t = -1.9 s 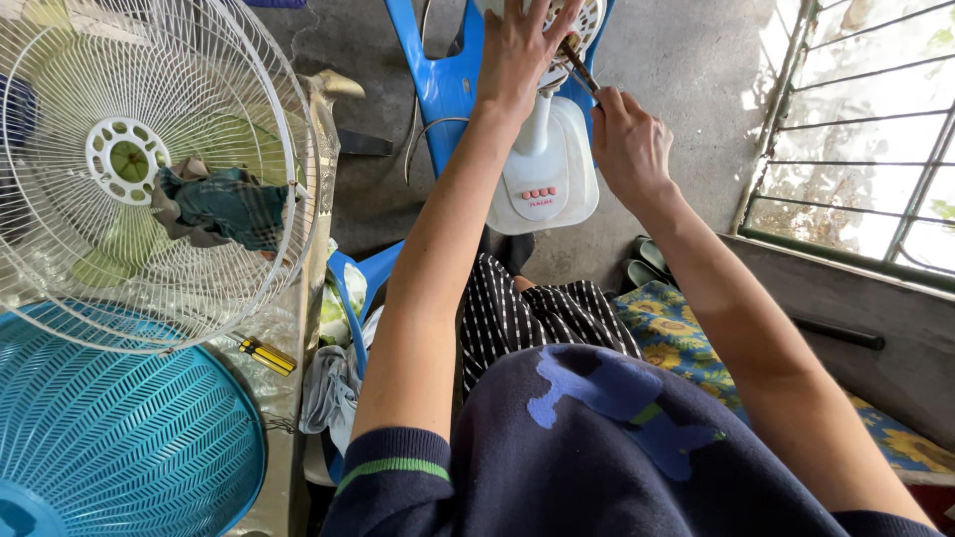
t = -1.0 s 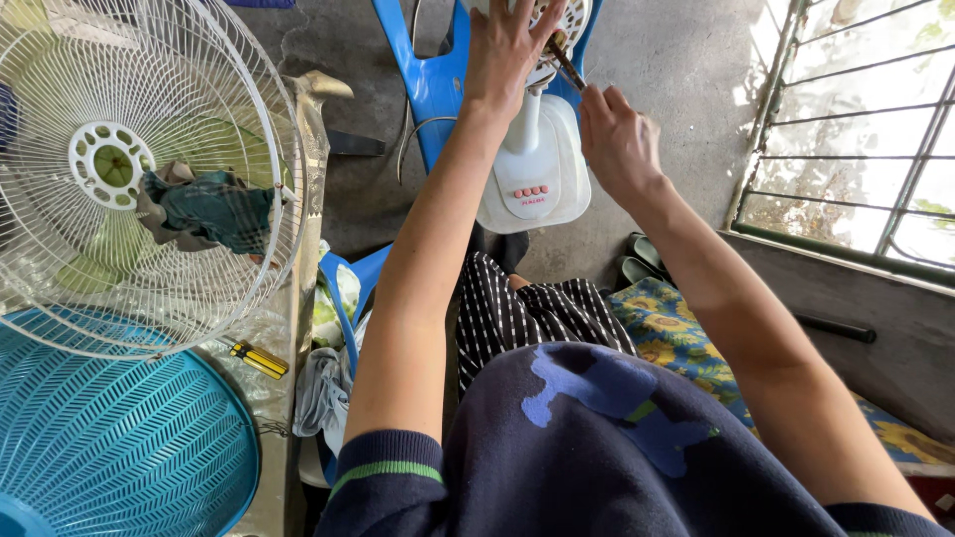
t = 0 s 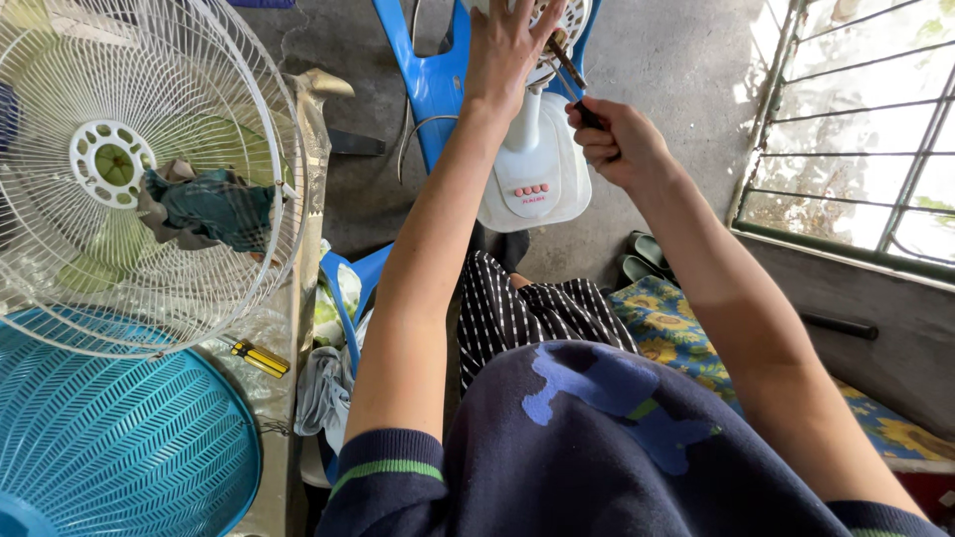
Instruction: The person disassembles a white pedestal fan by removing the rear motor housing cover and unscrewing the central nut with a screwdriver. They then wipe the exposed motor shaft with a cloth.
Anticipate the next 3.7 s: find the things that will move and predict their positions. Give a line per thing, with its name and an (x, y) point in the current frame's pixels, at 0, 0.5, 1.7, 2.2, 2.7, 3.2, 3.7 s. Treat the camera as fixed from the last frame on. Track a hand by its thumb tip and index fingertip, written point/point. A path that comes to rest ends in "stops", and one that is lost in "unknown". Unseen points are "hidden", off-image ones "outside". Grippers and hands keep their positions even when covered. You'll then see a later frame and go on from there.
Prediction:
black-handled screwdriver: (582, 107) (579, 92) (583, 106) (581, 87) (588, 91) (589, 100) (589, 85)
left hand: (496, 60)/outside (519, 32)/outside (519, 27)/outside (497, 44)/outside (503, 35)/outside (524, 23)/outside (516, 30)/outside
right hand: (585, 99)/(581, 110) (584, 102)/(596, 103) (585, 96)/(584, 98) (585, 90)/(591, 93) (587, 97)/(596, 94) (590, 88)/(584, 99) (592, 93)/(602, 98)

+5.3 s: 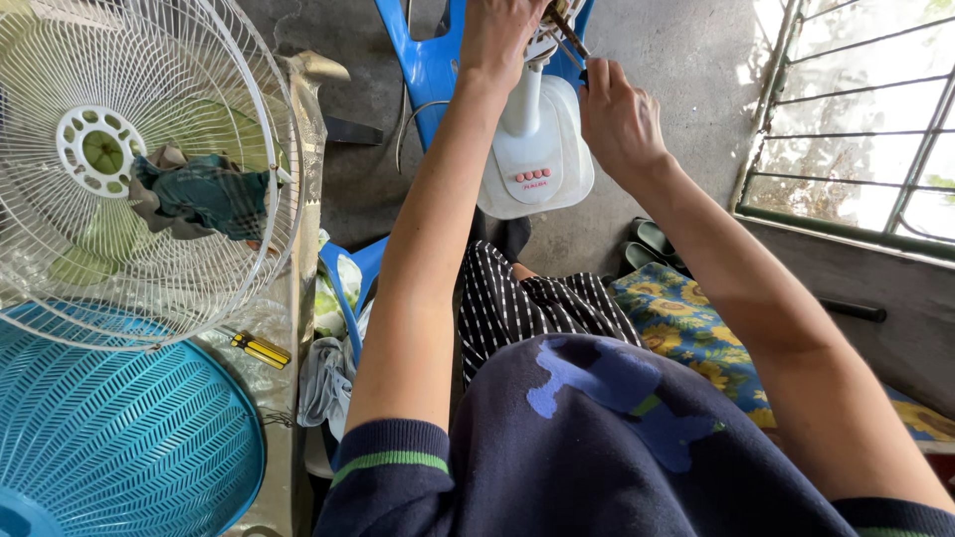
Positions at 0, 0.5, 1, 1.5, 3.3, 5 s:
right hand: (585, 87)/(596, 69) (584, 75)/(571, 83) (584, 75)/(594, 74) (579, 85)/(590, 83) (586, 73)/(577, 72) (583, 81)/(587, 56)

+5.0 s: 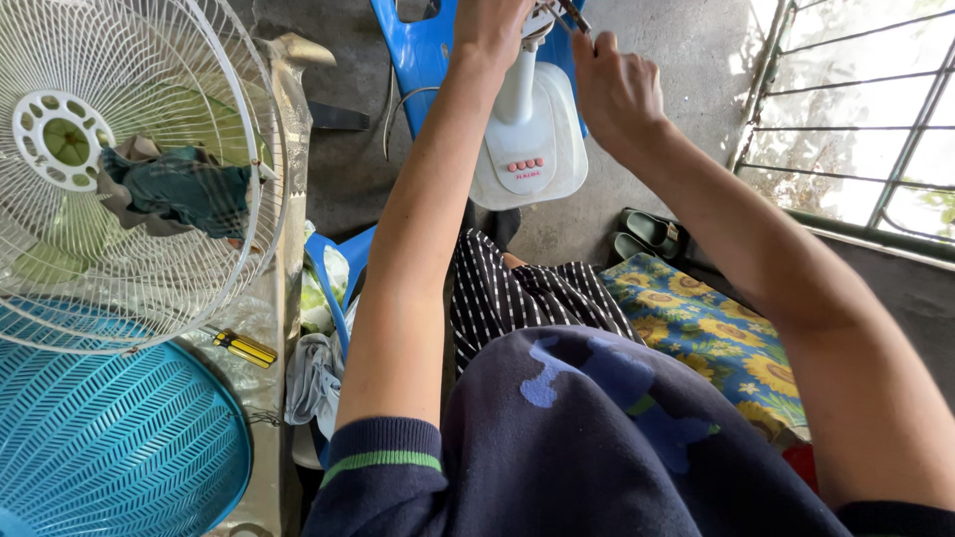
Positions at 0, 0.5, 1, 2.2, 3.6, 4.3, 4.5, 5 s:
black-handled screwdriver: (571, 36) (577, 56) hidden outside (121, 324) (182, 316) stops
green plaid cloth rag: (176, 188) (176, 188) (176, 188) (176, 188) (176, 188) (417, 131) (597, 114) outside
white fan body with motor and base: hidden hidden (524, 90) (542, 14) outside outside outside outside
right hand: (583, 63)/(587, 37) (579, 37)/(554, 48) (614, 66)/(593, 73) outside (78, 207)/(10, 194) (422, 104)/(387, 103) (627, 89)/(586, 68) outside

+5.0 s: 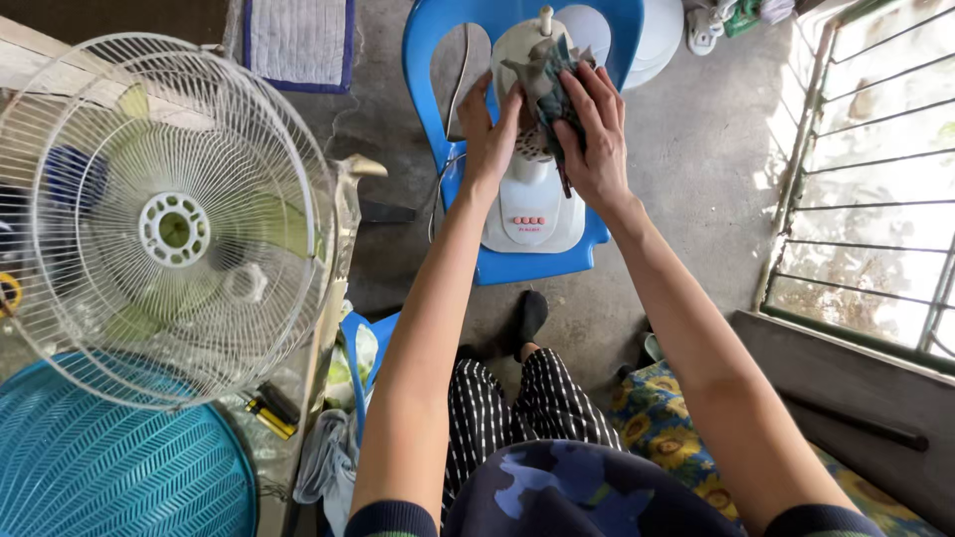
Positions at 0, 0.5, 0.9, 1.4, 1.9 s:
green plaid cloth rag: (552, 87) (549, 85) (591, 122) (650, 100) (555, 122)
white fan body with motor and base: (531, 155) (533, 164) (544, 146) (556, 150) (573, 173)
left hand: (520, 93)/(498, 71) (535, 66)/(517, 19) (547, 58)/(514, 21) (555, 78)/(517, 31) (563, 87)/(527, 37)
right hand: (565, 124)/(570, 82) (573, 104)/(576, 62) (594, 127)/(604, 103) (654, 105)/(684, 56) (545, 161)/(540, 147)

